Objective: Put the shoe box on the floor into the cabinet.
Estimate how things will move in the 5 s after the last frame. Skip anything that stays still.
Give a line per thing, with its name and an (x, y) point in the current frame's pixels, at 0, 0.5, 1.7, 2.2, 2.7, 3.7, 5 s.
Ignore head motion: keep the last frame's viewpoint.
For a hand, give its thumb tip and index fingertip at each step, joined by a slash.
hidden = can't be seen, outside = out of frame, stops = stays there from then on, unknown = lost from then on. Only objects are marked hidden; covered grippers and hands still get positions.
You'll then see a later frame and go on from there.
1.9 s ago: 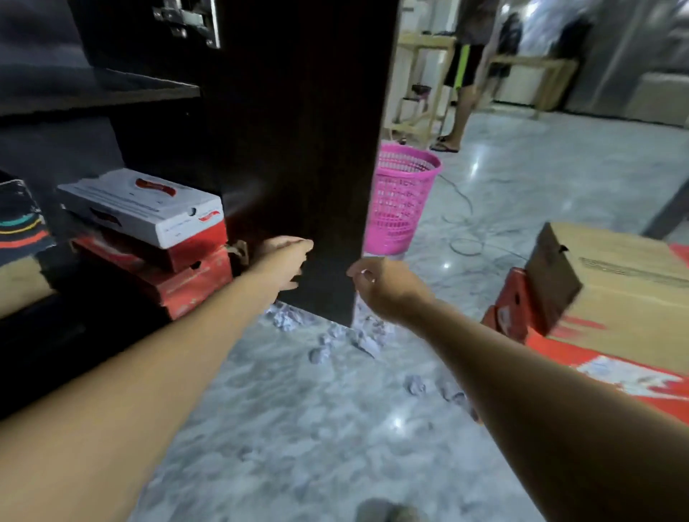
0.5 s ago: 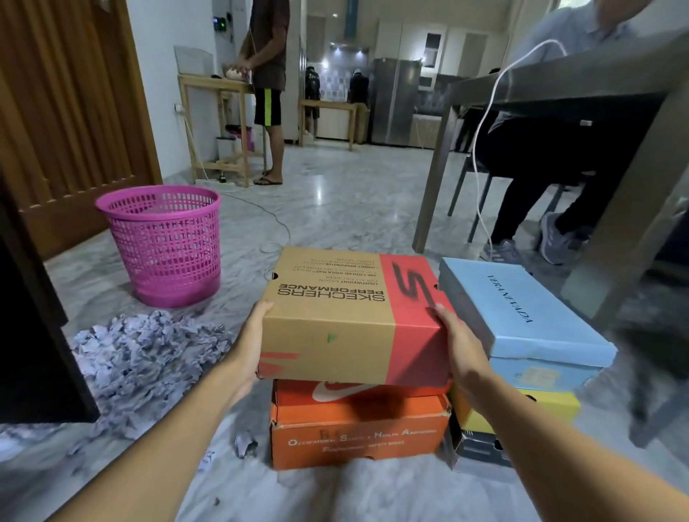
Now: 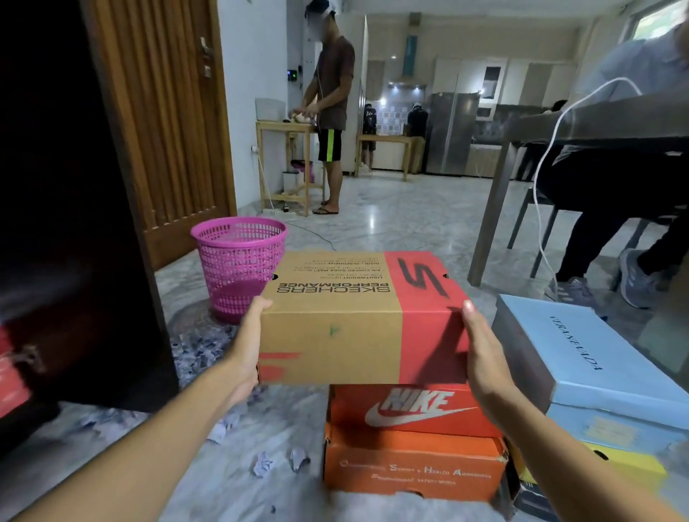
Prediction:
tan and red Skechers shoe box: (364, 317) outside hidden hidden hidden hidden hidden
red Nike shoe box: (411, 409) (411, 409) (411, 409) (411, 409) (411, 409) (411, 409) (408, 381)
left hand: (269, 299)/(292, 315) outside unknown
right hand: (464, 299)/(446, 293) (270, 246)/(278, 246) outside outside outside (344, 395)/(355, 379) (486, 401)/(497, 412)

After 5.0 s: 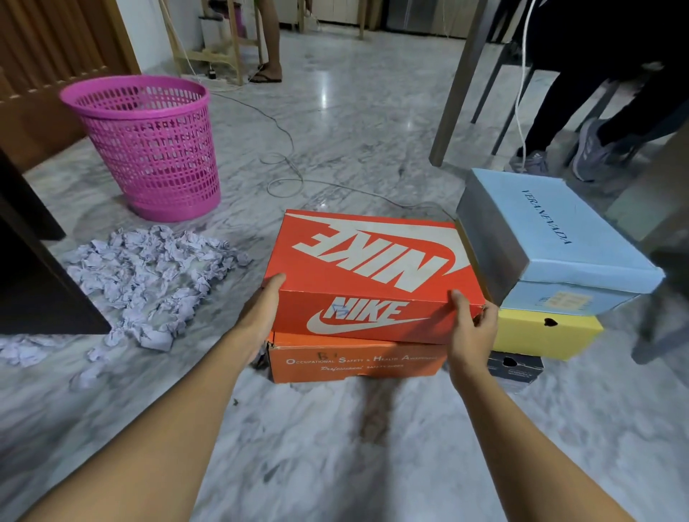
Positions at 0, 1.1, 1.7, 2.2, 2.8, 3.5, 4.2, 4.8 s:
red Nike shoe box: (371, 274) (8, 233) hidden hidden hidden hidden hidden hidden
left hand: (282, 269)/(292, 280) outside unknown
right hand: (455, 286)/(462, 295) (272, 190)/(310, 220) outside/(98, 193) unknown

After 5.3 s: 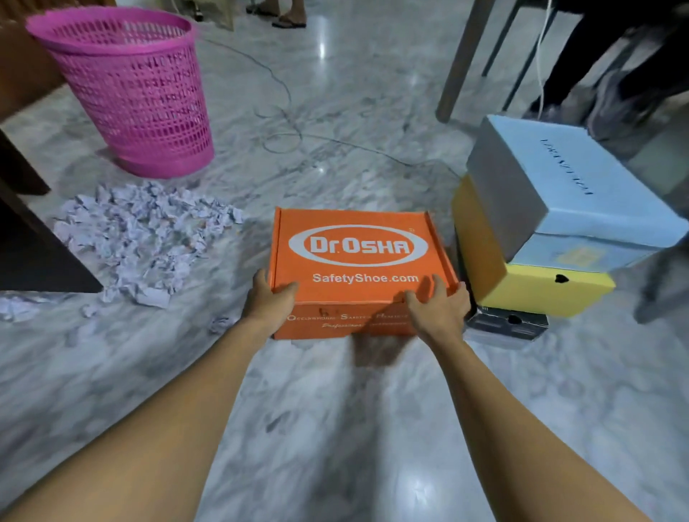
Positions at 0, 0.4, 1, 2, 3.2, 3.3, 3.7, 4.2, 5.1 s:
orange Dr. OSHA shoe box: (361, 269) (341, 280) (311, 309) hidden hidden hidden hidden hidden hidden
left hand: (296, 278)/(275, 266) (266, 281)/(258, 292) (224, 294)/(224, 309) unknown
right hand: (406, 289)/(437, 275) (403, 296)/(449, 283) (406, 307)/(409, 316) outside unknown

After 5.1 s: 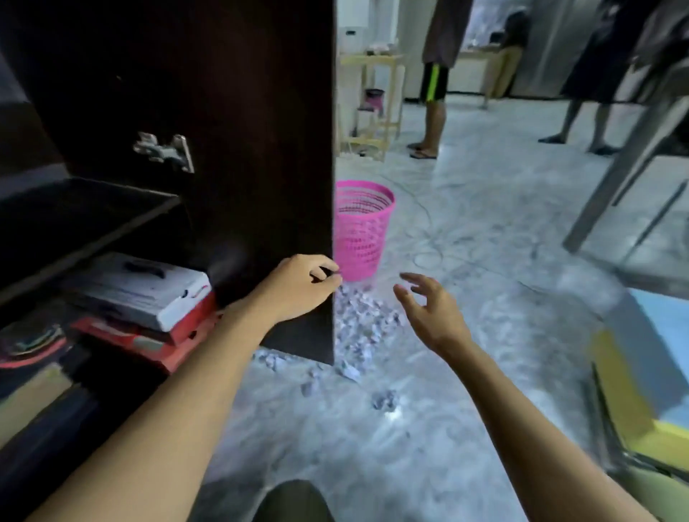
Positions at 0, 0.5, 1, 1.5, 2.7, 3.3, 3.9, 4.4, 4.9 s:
light blue Veranevada shoe box: (657, 350) (657, 350) (657, 350) (666, 356) (491, 355) (499, 359) (363, 307) (179, 224) (138, 204)
yellow Lace Lynelle shoe box: (637, 414) (637, 414) (637, 414) (628, 434) (486, 451) (490, 385) stops
black Skechers GoWalk shoe box: hidden outside outside (682, 488) (508, 507) (496, 490) stops
left hand: (341, 278)/(340, 274) (602, 413)/(598, 412) (672, 420)/(665, 428) (639, 410)/(652, 433) (467, 438)/(482, 458) (492, 380)/(506, 392) (339, 344)/(358, 353) (104, 235)/(140, 248) (74, 197)/(89, 231)
right hand: (394, 288)/(397, 277) (649, 454)/(643, 442) outside outside (573, 459)/(537, 453) (592, 399)/(567, 402) (468, 328)/(445, 344) (281, 219)/(284, 219) (183, 219)/(201, 213)

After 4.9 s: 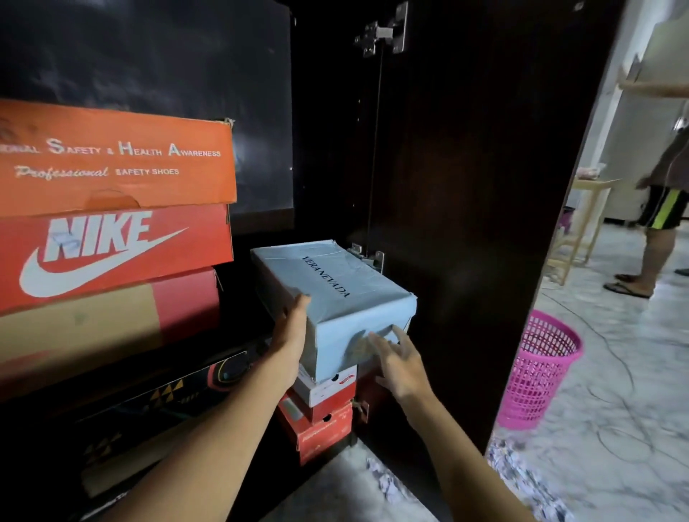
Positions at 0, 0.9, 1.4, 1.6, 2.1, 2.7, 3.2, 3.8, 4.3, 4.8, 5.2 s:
light blue Veranevada shoe box: (334, 299) (301, 261) (302, 282) stops
yellow Lace Lynelle shoe box: outside outside outside outside outside outside outside (416, 371) (340, 253) (321, 223) (312, 216)
left hand: (302, 290)/(295, 309) (294, 265)/(269, 255) (365, 334)/(348, 324) (475, 416)/(479, 418) outside outside outside (385, 370)/(371, 369) (319, 228)/(302, 254) (317, 223)/(282, 211) (310, 216)/(277, 207)
right hand: (368, 331)/(382, 327) (302, 302)/(311, 294) (413, 397)/(420, 379) (524, 509)/(527, 490) outside outside outside (527, 373)/(485, 367) (382, 255)/(407, 234) (345, 233)/(368, 213) (333, 237)/(349, 210)

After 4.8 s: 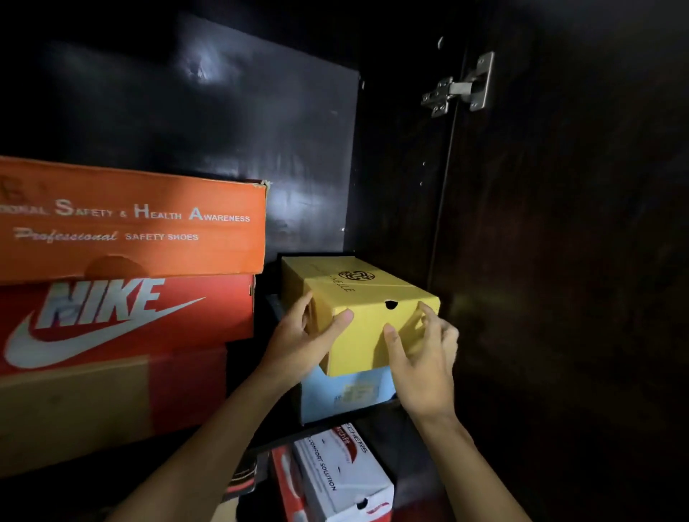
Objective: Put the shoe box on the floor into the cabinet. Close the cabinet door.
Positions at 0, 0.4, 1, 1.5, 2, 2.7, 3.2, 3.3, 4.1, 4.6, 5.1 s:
yellow Lace Lynelle shoe box: (357, 310) (350, 298) (341, 318) stops
black Skechers GoWalk shoe box: hidden hidden hidden hidden hidden hidden hidden hidden (397, 266) (374, 243) (341, 239)
left hand: (352, 311)/(315, 286) (348, 296)/(313, 278) outside/(481, 511) unknown
right hand: (389, 325)/(423, 300) (374, 326)/(398, 292) outside unknown

